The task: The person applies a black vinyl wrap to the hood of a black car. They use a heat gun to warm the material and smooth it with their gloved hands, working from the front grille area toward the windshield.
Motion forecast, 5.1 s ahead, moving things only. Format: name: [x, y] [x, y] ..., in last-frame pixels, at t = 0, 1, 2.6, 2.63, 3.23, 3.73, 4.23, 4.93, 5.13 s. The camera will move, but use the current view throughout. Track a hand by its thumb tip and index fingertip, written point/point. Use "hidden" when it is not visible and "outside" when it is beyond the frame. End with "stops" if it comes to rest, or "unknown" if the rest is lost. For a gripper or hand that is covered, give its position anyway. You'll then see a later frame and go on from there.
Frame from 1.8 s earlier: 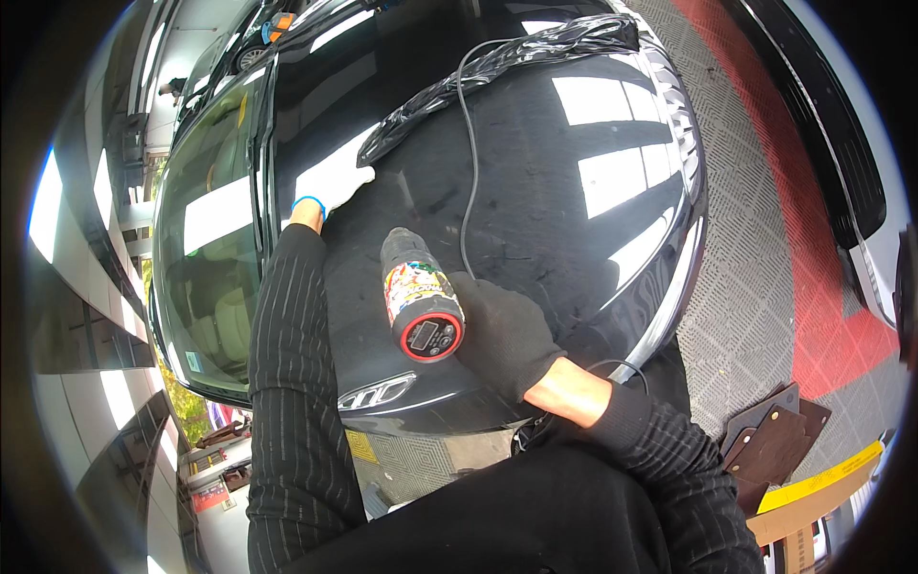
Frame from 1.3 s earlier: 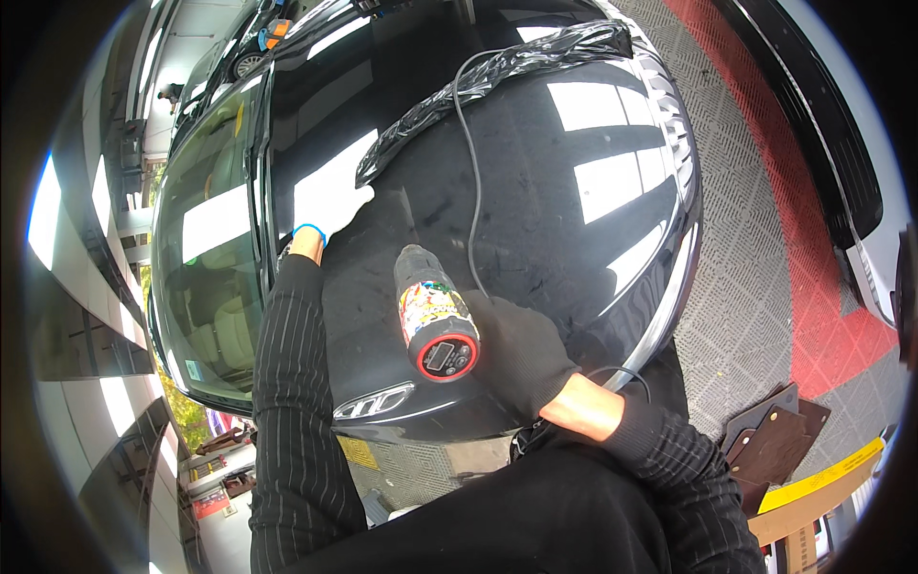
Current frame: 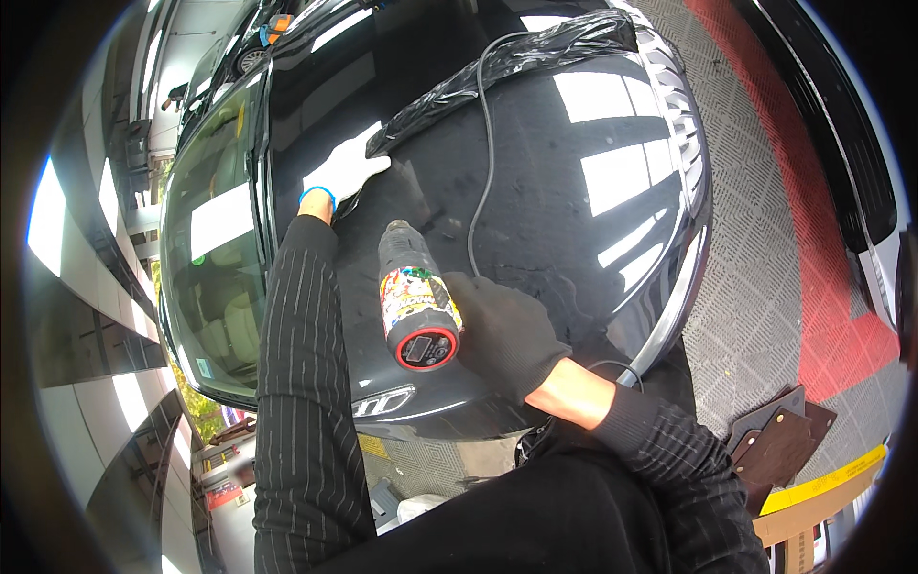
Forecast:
sticker-covered heat gun: [415, 297] [431, 296] [472, 318] [473, 317] [534, 351] [540, 343] [502, 283] [446, 275] [453, 275]
bunched black vinyl wrap: [427, 109] [429, 108] [433, 129] [433, 129] [449, 97] [445, 92] [446, 104] stops
left hand: [386, 164]/[378, 133] [382, 176]/[379, 132] [396, 195]/[376, 171] [398, 192]/[379, 165] [403, 151]/[399, 126] [383, 142]/[384, 125] [398, 156]/[388, 111] [387, 152]/[395, 106] [383, 154]/[395, 107]
right hand: [448, 324]/[452, 289] [464, 331]/[468, 290] [497, 355]/[500, 303] [498, 354]/[501, 302] [571, 380]/[573, 338] [587, 358]/[573, 308] [549, 303]/[540, 259] [487, 293]/[481, 261] [494, 296]/[488, 265]

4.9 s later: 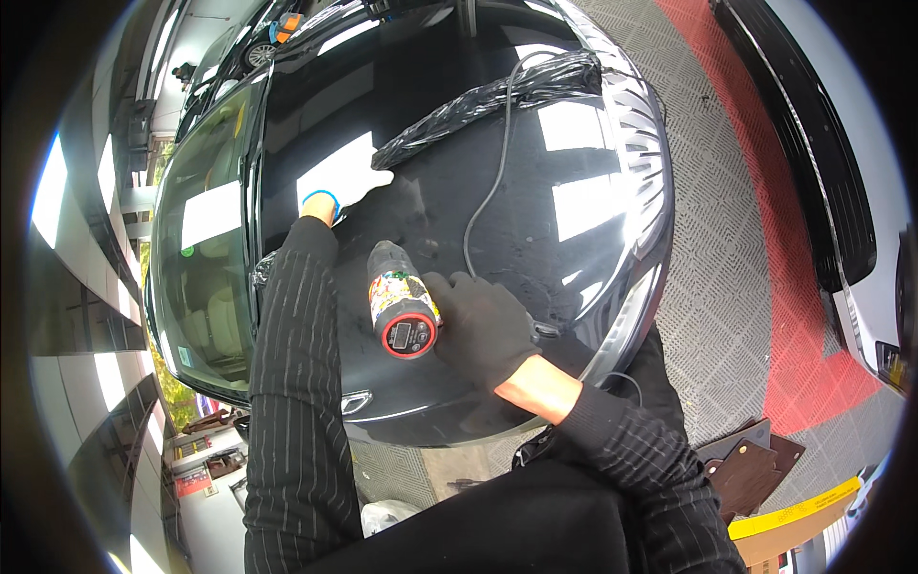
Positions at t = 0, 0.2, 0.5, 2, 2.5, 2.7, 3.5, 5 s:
sticker-covered heat gun: [400, 297] [406, 298] [418, 302] [440, 310] [450, 319] [457, 324] [502, 299] [477, 279]
bunched black vinyl wrap: [426, 131] [421, 131] [420, 132] [426, 131] [421, 143] [421, 153] [435, 123] [438, 132]
left hand: [366, 175]/[377, 131] [362, 176]/[378, 132] [359, 176]/[378, 132] [361, 194]/[375, 150] [379, 204]/[369, 174] [385, 205]/[374, 183] [407, 162]/[402, 130] [396, 168]/[390, 125]
right hand: [435, 316]/[431, 287] [441, 319]/[437, 291] [457, 322]/[451, 295] [479, 335]/[474, 295] [486, 346]/[483, 307] [484, 347]/[486, 311] [527, 330]/[535, 283] [513, 303]/[516, 273]

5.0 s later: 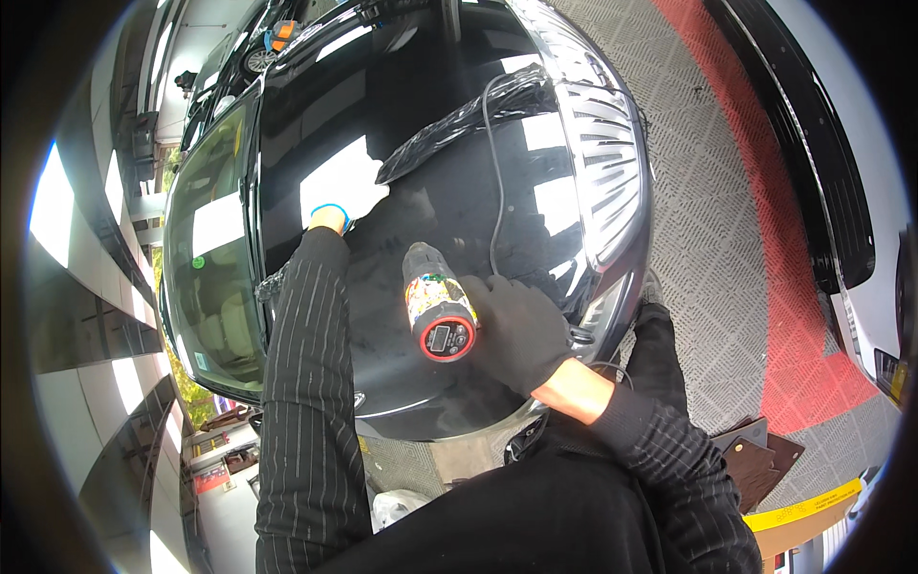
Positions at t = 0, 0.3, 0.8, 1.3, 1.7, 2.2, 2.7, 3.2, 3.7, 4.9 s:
sticker-covered heat gun: [436, 300] [417, 292] [414, 291] [430, 296] [438, 318] [455, 320] [466, 327] [507, 336] [620, 343] [865, 273]
bunched black vinyl wrap: [416, 149] [412, 149] [412, 152] [414, 147] [415, 149] [417, 158] [416, 179] [420, 194] [429, 180] [442, 175]
left hand: [378, 188]/[371, 146] [378, 182]/[372, 147] [373, 182]/[368, 160] [370, 190]/[368, 173] [372, 198]/[367, 173] [379, 212]/[375, 187] [386, 220]/[385, 209] [408, 222]/[409, 201] [423, 205]/[417, 183] [436, 175]/[434, 147]
right hand: [470, 319]/[471, 294] [451, 310]/[451, 287] [448, 307]/[449, 289] [460, 316]/[466, 289] [478, 331]/[479, 316] [490, 337]/[492, 317] [493, 344]/[502, 324] [532, 361]/[533, 320] [646, 370]/[647, 312] [856, 318]/[878, 270]

